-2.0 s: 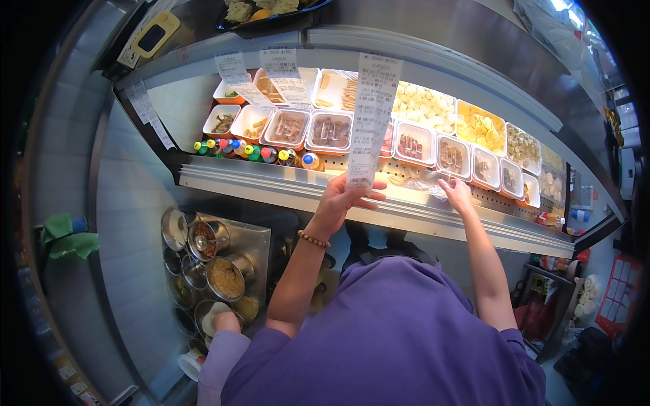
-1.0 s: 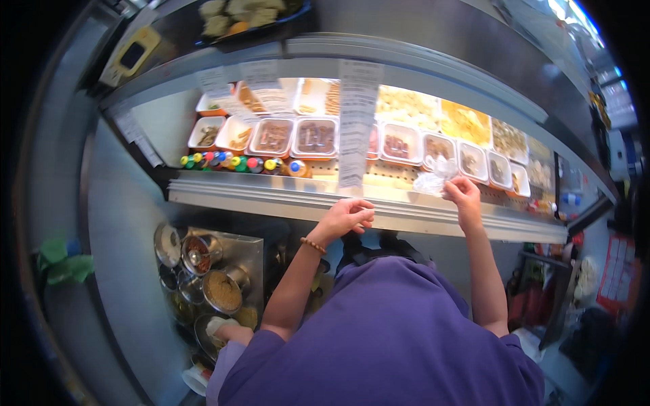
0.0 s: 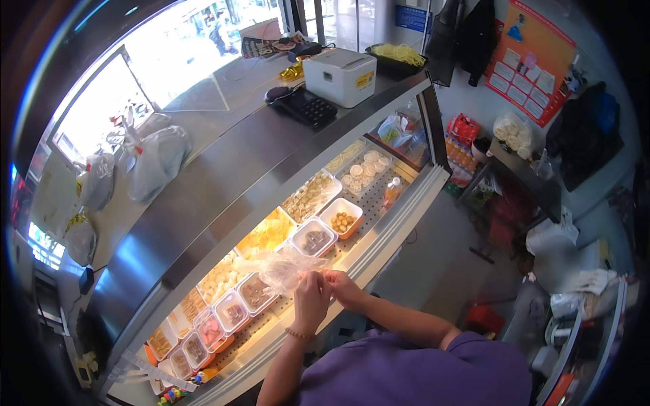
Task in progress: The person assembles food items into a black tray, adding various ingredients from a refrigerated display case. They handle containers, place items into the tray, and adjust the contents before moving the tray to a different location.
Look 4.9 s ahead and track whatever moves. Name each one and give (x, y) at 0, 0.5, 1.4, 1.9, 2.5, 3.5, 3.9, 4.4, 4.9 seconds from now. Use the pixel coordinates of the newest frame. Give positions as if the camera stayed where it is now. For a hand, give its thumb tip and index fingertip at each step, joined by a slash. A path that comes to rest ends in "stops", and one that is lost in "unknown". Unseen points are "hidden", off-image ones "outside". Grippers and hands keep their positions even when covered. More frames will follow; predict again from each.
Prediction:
black tray of noodles: (397, 57) (397, 57) (399, 55) (397, 62) (405, 61) (406, 71) (419, 82) (424, 137) (326, 298)
left hand: (327, 279)/(322, 280) (423, 224)/(417, 223) (402, 64)/(400, 68) (400, 73)/(394, 69) (404, 81)/(402, 78) (416, 86)/(409, 84) (433, 100)/(425, 98) (452, 176)/(437, 167) (353, 350)/(340, 340)
right hand: (318, 277)/(308, 273) (422, 190)/(396, 187) (442, 142)/(435, 149) (368, 171)/(367, 166) (391, 164)/(388, 161) (388, 166)/(383, 161) (378, 162)/(372, 159) (393, 157)/(386, 152) (332, 255)/(319, 256)

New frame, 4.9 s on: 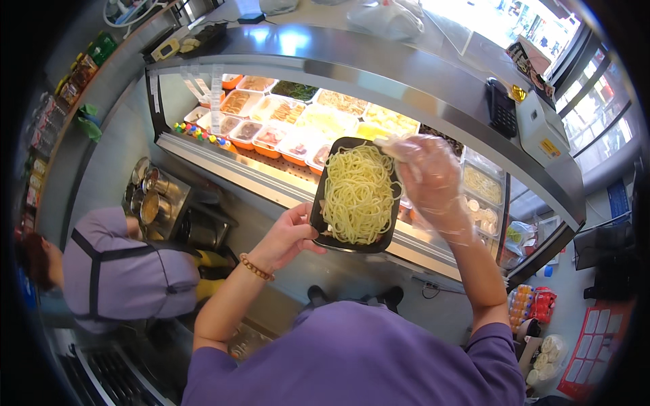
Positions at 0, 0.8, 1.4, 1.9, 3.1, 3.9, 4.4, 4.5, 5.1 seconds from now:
black tray of noodles: (357, 195) (230, 48) (226, 42) hidden hidden (229, 36) stops
round white food slices: (394, 148) (260, 28) hidden hidden hidden (246, 23) stops
white tray of tofu sheets: hidden hidden hidden hidden hidden (280, 156) (293, 71) (304, 56) (335, 51)
clear plastic wrap: hidden hidden hidden hidden hidden (285, 140) (248, 31) (239, 20) (326, 7)
bunch of yellow tofu sheets: hidden hidden hidden hidden hidden (302, 171) (325, 86) (335, 71) (352, 60)
left hand: (316, 233)/(323, 217) (200, 77)/(212, 68) (198, 52)/(210, 54) (226, 146)/(226, 145) (230, 152)/(230, 147) (242, 167)/(252, 171) (234, 72)/(251, 74) (251, 48)/(269, 55) (276, 33)/(278, 49)
right hand: (405, 167)/(401, 151) (286, 49)/(288, 39) (266, 133)/(268, 131) (274, 117)/(275, 119) (281, 77)/(281, 77) (323, 200)/(324, 205) (365, 114)/(367, 126) (384, 79)/(384, 90) (366, 68)/(362, 65)

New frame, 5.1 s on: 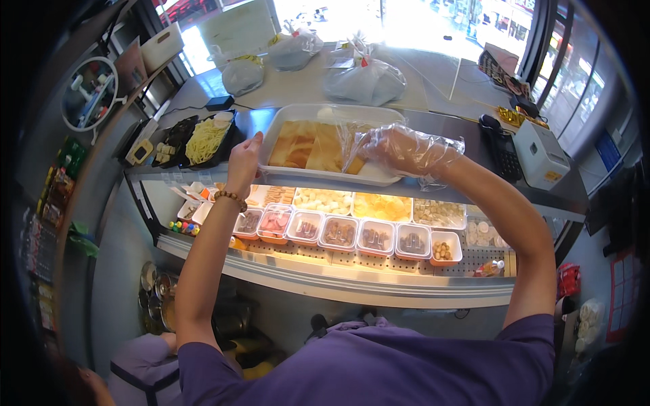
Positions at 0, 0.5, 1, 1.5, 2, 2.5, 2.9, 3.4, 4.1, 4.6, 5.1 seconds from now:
clear plastic wrap: (347, 142) (317, 146) stops
bunch of yellow tofu sheets: (354, 150) (353, 154) (371, 113) (386, 122) (396, 124) (392, 121) (373, 128) (381, 121) (437, 107) (445, 127) (277, 77)
single yellow tofu sheet: hidden hidden hidden hidden hidden hidden hidden (365, 135) (363, 118) (385, 164) (383, 169)
left hand: (261, 133)/(267, 148) (328, 177)/(325, 175) (385, 141)/(365, 109) (395, 127)/(381, 101) (402, 129)/(391, 124) (352, 96)/(366, 99) (333, 82)/(359, 87) (373, 89)/(365, 98) (341, 63)/(353, 74) (382, 151)/(381, 143) (387, 152)/(392, 126)
right hand: (371, 157)/(365, 153) (374, 154)/(371, 152) (385, 97)/(389, 92) (417, 92)/(416, 88) (404, 121)/(389, 114) (417, 108)/(400, 102) (384, 95)/(374, 98) (375, 87)/(373, 91) (460, 78)/(454, 84) (453, 92)/(441, 99) (266, 58)/(267, 64)

